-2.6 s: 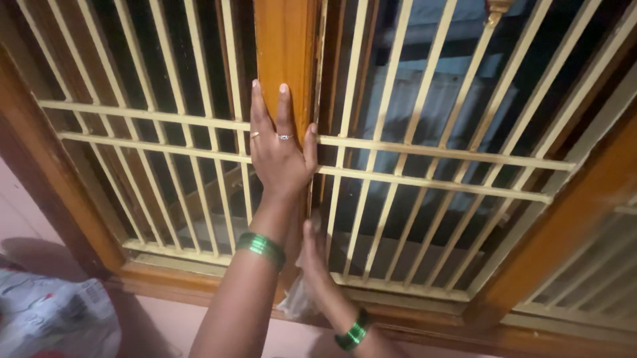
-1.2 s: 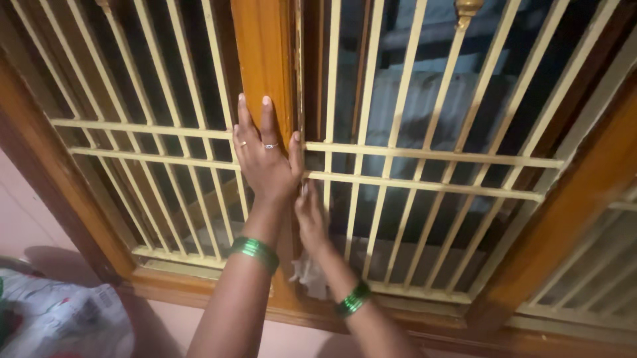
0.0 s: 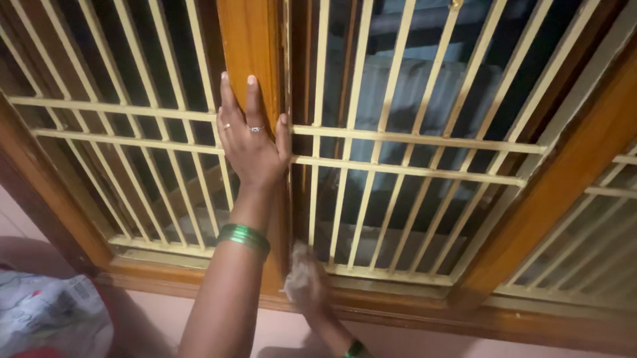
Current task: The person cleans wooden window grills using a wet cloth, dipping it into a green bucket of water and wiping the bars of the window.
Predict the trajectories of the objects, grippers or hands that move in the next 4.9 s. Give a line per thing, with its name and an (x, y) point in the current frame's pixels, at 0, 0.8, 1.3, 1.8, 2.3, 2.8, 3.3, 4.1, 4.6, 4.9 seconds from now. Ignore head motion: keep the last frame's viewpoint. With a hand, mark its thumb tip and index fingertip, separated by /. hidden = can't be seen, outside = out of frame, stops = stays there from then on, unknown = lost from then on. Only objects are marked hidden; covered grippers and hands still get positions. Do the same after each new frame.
white cleaning cloth: (298, 272) (320, 295) (353, 302) (339, 300) (330, 320) (393, 289) (408, 303) (423, 294) (397, 302) (341, 296)
left hand: (279, 113)/(250, 79) (273, 112)/(246, 80) (327, 300)/(308, 268) (314, 292)/(322, 293) (334, 294)/(327, 299) (291, 212)/(271, 197) (293, 153)/(258, 124) (289, 155)/(260, 129) stops
right hand: (292, 274)/(289, 261) (334, 308)/(330, 301) (373, 281)/(365, 276) (378, 283)/(384, 264) (350, 318)/(347, 293) (397, 302)/(397, 289) (367, 299)/(368, 276) (384, 288)/(393, 278) (334, 293)/(342, 271) (283, 299)/(283, 269)

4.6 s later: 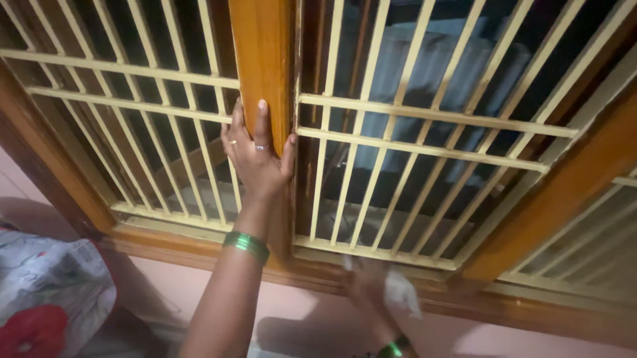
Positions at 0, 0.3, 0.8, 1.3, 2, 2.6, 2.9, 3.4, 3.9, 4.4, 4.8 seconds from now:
white cleaning cloth: (396, 287) (341, 279) (429, 285) (343, 279) (436, 290) (399, 281) (404, 284) (468, 202) (445, 221) (436, 231) (470, 178)
left hand: (292, 133)/(261, 103) (290, 136)/(261, 106) (292, 136)/(261, 106) (293, 136)/(264, 106) (289, 142)/(259, 108) (289, 148)/(263, 116) (288, 147)/(261, 114) (288, 151)/(264, 113) (282, 151)/(260, 110) stops
right hand: (333, 275)/(343, 254) (283, 280)/(284, 250) (399, 284)/(410, 260) (297, 276)/(298, 252) (392, 274)/(410, 254) (372, 274)/(375, 273) (416, 286)/(413, 281) (470, 210)/(481, 197) (449, 217)/(452, 209) (432, 233)/(444, 217) (469, 181)/(476, 165)

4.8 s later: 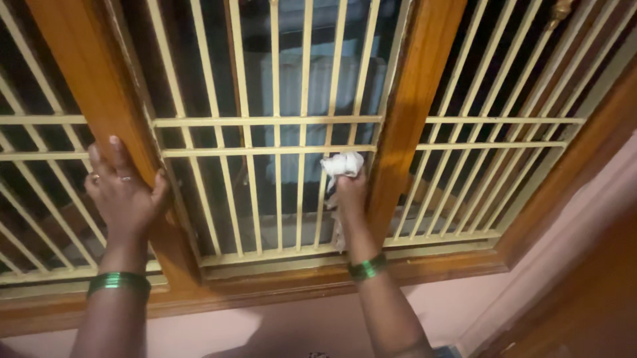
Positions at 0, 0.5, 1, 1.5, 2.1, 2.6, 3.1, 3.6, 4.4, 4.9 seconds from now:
white cleaning cloth: (341, 169) (333, 219) (330, 220) (338, 177) (343, 184) (329, 229) (323, 226) (330, 189) (348, 193) (347, 208)
left hand: (155, 174)/(113, 142) (158, 175)/(112, 137) (228, 234)/(201, 211) (260, 292)/(246, 254) (252, 286)/(248, 252) (253, 285)/(244, 254) (259, 289)/(243, 252) (252, 289)/(243, 261) (244, 297)/(241, 258) (244, 288)/(240, 259)
right hand: (340, 171)/(345, 158) (331, 214)/(330, 212) (332, 216)/(327, 212) (337, 172)/(333, 166) (341, 180)/(340, 171) (333, 237)/(333, 216) (319, 229)/(326, 208) (334, 190)/(333, 176) (346, 183)/(346, 189) (351, 188)/(347, 188)

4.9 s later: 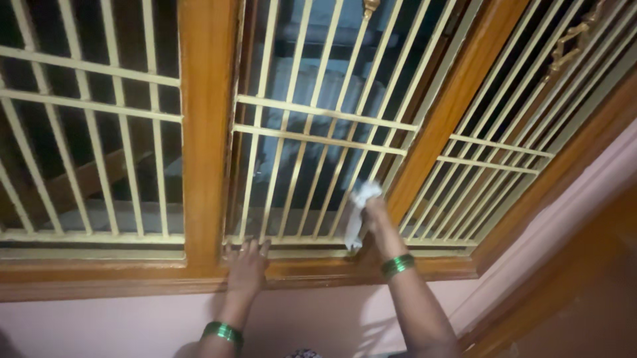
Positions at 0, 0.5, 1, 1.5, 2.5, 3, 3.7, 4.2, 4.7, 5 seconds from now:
white cleaning cloth: (361, 202) (346, 224) (362, 171) (371, 241) (422, 218) (446, 176) (410, 233) (406, 292) (420, 266) (412, 254)
left hand: (268, 265)/(266, 237) (265, 255)/(268, 234) (272, 272)/(265, 235) (278, 257)/(269, 240) (318, 249)/(322, 238) (322, 251)/(320, 236) (318, 244)/(322, 234) (317, 244)/(320, 239) (319, 249)/(319, 237) (314, 251)/(322, 230)
right hand: (367, 184)/(362, 184) (343, 222)/(344, 219) (363, 171)/(361, 166) (379, 241)/(382, 232) (410, 217)/(427, 208) (440, 177)/(458, 166) (413, 226)/(411, 222) (407, 281)/(413, 269) (428, 262)/(430, 246) (425, 253)/(432, 236)

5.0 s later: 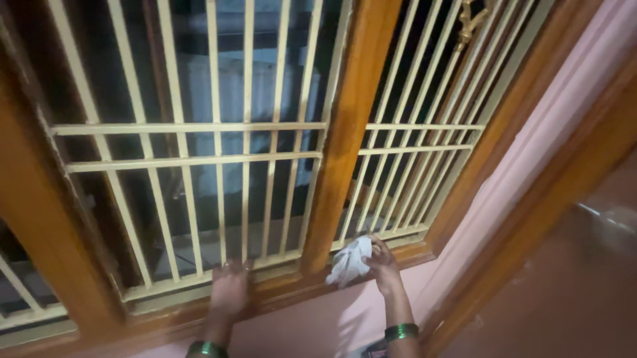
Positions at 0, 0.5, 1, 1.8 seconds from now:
white cleaning cloth: (350, 261) (364, 248) (356, 256) (358, 259)
right hand: (362, 258)/(368, 236) (375, 240)/(380, 225) (361, 244)/(359, 236) (363, 263)/(360, 238)

